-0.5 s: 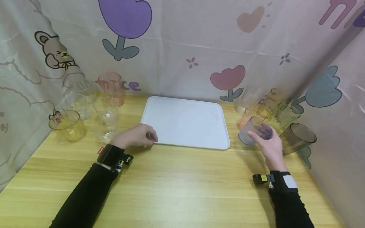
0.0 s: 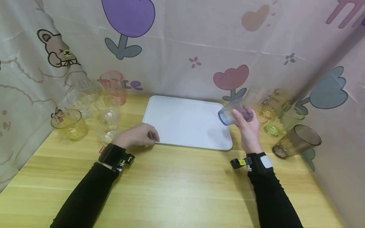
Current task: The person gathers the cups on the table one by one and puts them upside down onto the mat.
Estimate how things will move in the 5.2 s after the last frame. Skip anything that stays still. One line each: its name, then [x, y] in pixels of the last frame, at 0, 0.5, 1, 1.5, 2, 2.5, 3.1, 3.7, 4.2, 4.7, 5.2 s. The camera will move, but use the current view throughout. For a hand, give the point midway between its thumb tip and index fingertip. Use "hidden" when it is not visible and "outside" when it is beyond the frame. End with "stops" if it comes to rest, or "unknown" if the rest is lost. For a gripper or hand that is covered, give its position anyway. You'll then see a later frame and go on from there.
small blue cup: [234, 113] [200, 111] [179, 120] [172, 122] [169, 114] [159, 99] [158, 90] [158, 97] stops
left hand: [157, 145] [159, 143] [169, 129] [172, 126] [166, 117] [156, 98] [157, 83] [162, 87] [162, 89] [164, 90] [165, 86]
right hand: [243, 108] [209, 108] [188, 116] [181, 120] [188, 117] [216, 115] [232, 129] [234, 132] [234, 133] [234, 133] [233, 124]

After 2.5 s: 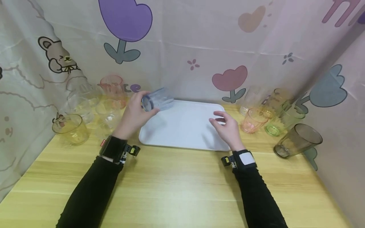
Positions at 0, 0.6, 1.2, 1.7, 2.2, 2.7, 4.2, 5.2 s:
small blue cup: [158, 101] [158, 93] [159, 99] stops
left hand: [155, 100] [156, 85] [161, 90] [162, 91] [163, 93] [164, 88] [199, 147] [198, 150]
right hand: [215, 116] [232, 130] [234, 133] [234, 133] [234, 133] [233, 125] [265, 112] [261, 119]

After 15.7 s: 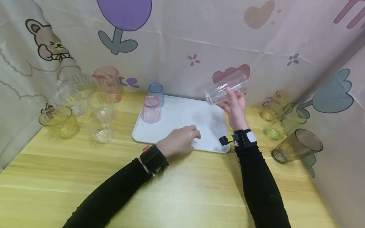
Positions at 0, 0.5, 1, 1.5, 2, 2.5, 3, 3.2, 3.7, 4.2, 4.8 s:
tall clear glass: [226, 88] [211, 93] [196, 102] [194, 102] [184, 97] [171, 95] [157, 108] [154, 113] [150, 119] [147, 121] [147, 122]
left hand: [199, 145] [193, 112] [189, 107] [191, 103] [186, 95] [176, 89] [165, 97] [161, 102] [155, 108] [152, 110] [154, 111]
right hand: [234, 86] [219, 91] [200, 98] [202, 97] [221, 94] [228, 108] [228, 117] [229, 119] stops

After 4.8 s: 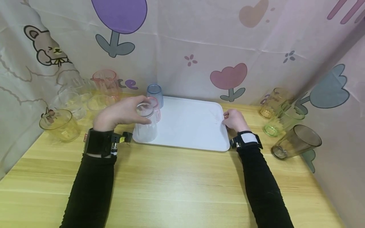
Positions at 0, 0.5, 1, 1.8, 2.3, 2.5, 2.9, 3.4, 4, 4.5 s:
tall smoky gray cup: [297, 142] [297, 142] [297, 142] [297, 142] [297, 142] [297, 142] [297, 142] [300, 141] [301, 140] [305, 133]
left hand: [152, 112] [162, 94] [189, 111] [191, 147] [188, 149] stops
right hand: [228, 119] [228, 118] [228, 109] [282, 101] [315, 116] [327, 121] [327, 129] [314, 137] [313, 138] [319, 130]

